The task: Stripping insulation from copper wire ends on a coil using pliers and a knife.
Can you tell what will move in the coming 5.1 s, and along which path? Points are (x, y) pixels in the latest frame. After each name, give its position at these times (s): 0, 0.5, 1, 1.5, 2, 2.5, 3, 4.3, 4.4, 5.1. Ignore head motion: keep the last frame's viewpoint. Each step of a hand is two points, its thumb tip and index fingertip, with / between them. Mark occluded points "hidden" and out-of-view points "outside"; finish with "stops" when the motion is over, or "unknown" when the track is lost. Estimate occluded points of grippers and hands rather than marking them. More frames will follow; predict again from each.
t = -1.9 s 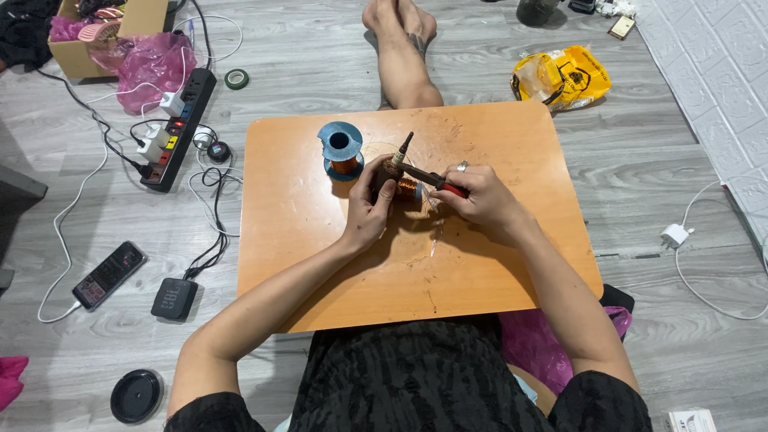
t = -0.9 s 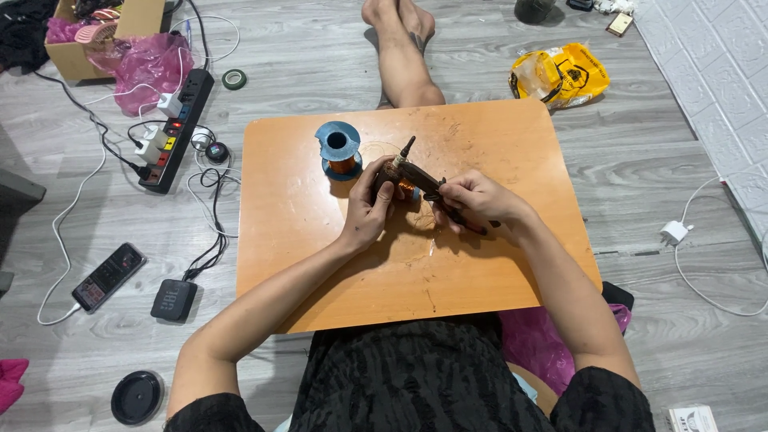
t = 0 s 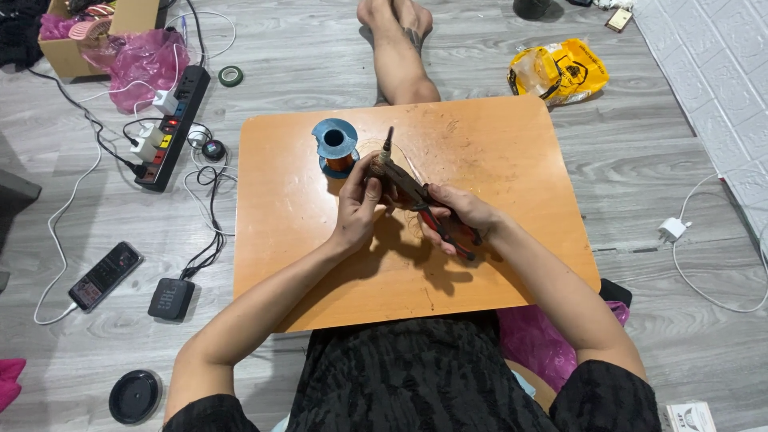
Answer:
red and black pliers: (427, 202) (441, 194) (525, 130) (528, 123) (534, 130) (528, 131) (507, 117) (430, 173) stops
left hand: (374, 176)/(381, 149) (373, 172)/(385, 151) (372, 172)/(383, 152) (374, 170)/(382, 151) (375, 171)/(382, 152) (375, 172)/(383, 152) (382, 177)/(384, 155) (389, 179)/(378, 153) (393, 180)/(378, 154) (387, 178)/(375, 153)
right hand: (431, 184)/(450, 214) (448, 172)/(460, 205) (561, 112)/(540, 124) (550, 110)/(540, 114) (542, 117)/(536, 108) (553, 116)/(524, 111) (526, 111)/(500, 134) (428, 183)/(439, 181) (429, 183)/(437, 181) (433, 185)/(450, 168)

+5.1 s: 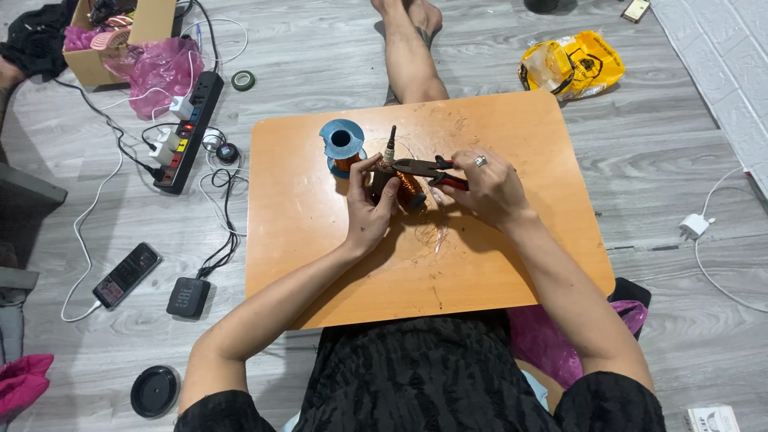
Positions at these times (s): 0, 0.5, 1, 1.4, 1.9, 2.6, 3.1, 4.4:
red and black pliers: (438, 172) (436, 176) (437, 181) (434, 181) (426, 186) (426, 189) (424, 182) (533, 125)
dark motor rotor with metal shaft: (384, 172) (383, 170) (384, 170) (386, 166) (383, 161) (384, 161) (374, 155) (363, 165)
left hand: (394, 178)/(381, 153) (388, 174)/(383, 150) (380, 173)/(387, 150) (374, 171)/(386, 150) (365, 159)/(391, 153) (363, 154)/(385, 172) (359, 155)/(383, 142) (371, 170)/(361, 149)
right hand: (440, 184)/(457, 166) (435, 190)/(438, 170) (434, 187)/(439, 197) (434, 185)/(444, 207) (430, 183)/(433, 210) (429, 185)/(429, 215) (427, 179)/(430, 205) (531, 109)/(523, 108)

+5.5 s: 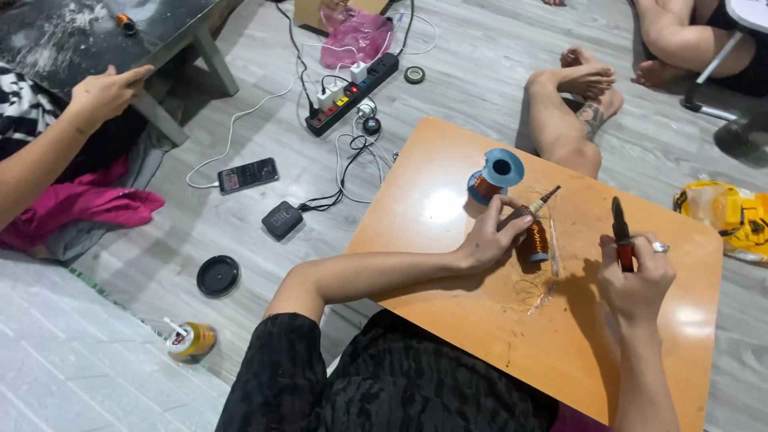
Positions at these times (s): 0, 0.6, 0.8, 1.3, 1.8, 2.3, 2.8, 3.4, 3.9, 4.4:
red and black pliers: (623, 239) (620, 237) (614, 247) (579, 252) (572, 254) (577, 256) (570, 255) (572, 259) (674, 245) (717, 256)
left hand: (527, 219)/(521, 210) (521, 225)/(524, 214) (515, 221)/(514, 213) (513, 222)/(518, 217) (517, 229)/(523, 222) (517, 228)/(523, 222) (525, 236)/(521, 226) (536, 244)/(524, 224) stops
right hand: (609, 244)/(612, 249) (601, 244)/(619, 255) (601, 246)/(610, 257) (574, 264)/(584, 263) (572, 266)/(579, 265) (581, 265)/(589, 237) (578, 274)/(581, 246) (576, 274)/(576, 269) (680, 248)/(652, 253) (751, 262)/(714, 238)

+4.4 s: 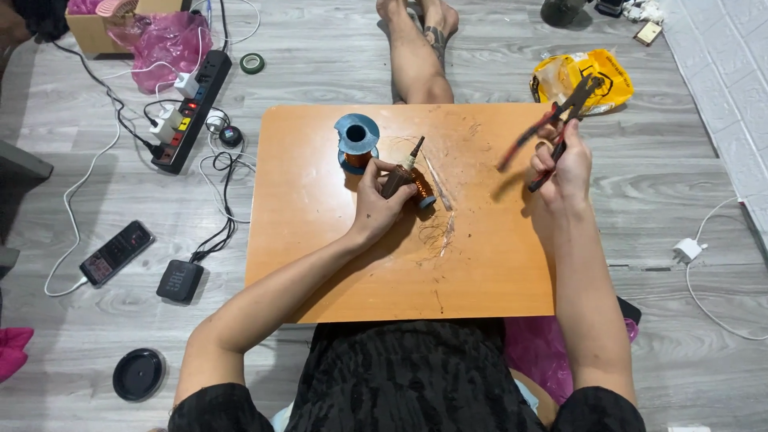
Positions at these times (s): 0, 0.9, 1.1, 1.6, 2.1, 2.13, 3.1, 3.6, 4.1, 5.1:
red and black pliers: (556, 126) (545, 126) (528, 132) (480, 143) (468, 151) (466, 150) (452, 169) (449, 170) (448, 177) (449, 184)
left hand: (412, 184)/(396, 170) (415, 184)/(399, 170) (415, 183)/(398, 168) (413, 181)/(397, 166) (411, 178)/(392, 163) (411, 178)/(392, 163) (385, 171)/(390, 168) (385, 172)/(390, 168) (385, 173)/(388, 170) (390, 176)/(393, 172)
right hand: (578, 120)/(549, 111) (559, 128)/(537, 141) (547, 126)/(527, 143) (472, 157)/(477, 156) (460, 164)/(474, 164) (459, 164)/(473, 164) (457, 185)/(460, 176) (457, 187)/(460, 175) (453, 192)/(456, 180) (450, 194)/(466, 191)

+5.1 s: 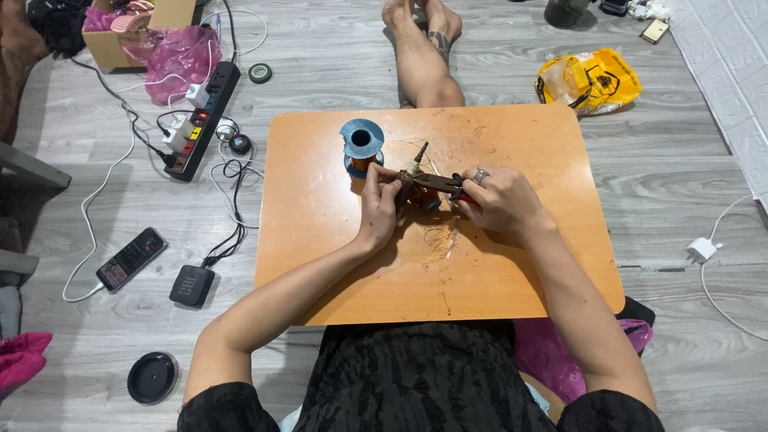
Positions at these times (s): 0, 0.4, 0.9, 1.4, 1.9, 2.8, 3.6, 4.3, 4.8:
right hand: (456, 196)/(472, 193) (472, 194)/(478, 193) (463, 204)/(474, 209) (462, 196)/(480, 210) (458, 195)/(470, 193) (461, 200)/(466, 187) (449, 209)/(445, 192) (465, 188)/(476, 188) (457, 201)/(463, 192)

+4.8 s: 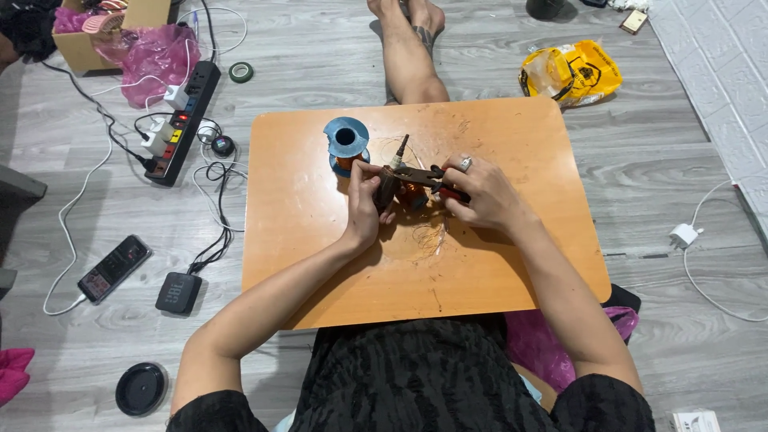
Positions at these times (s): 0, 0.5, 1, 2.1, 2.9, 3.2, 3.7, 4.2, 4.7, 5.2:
dark motor rotor with metal shaft: (389, 178) (386, 178) (388, 180) (379, 179) (378, 174) (379, 176) (380, 165) (382, 165) stops
left hand: (374, 175)/(380, 170) (371, 175)/(376, 169) (375, 178)/(377, 171) (367, 179)/(368, 171) (367, 177)/(364, 171) (364, 178)/(365, 171) (386, 173)/(370, 162) (396, 175)/(376, 162) stops
right hand: (442, 195)/(448, 185) (436, 197)/(437, 162) (436, 197)/(429, 167) (432, 196)/(448, 192) (433, 198)/(456, 194) (430, 203)/(456, 203) (436, 186)/(450, 184) (432, 188)/(447, 185) (435, 184)/(454, 181) (433, 193)/(449, 195)

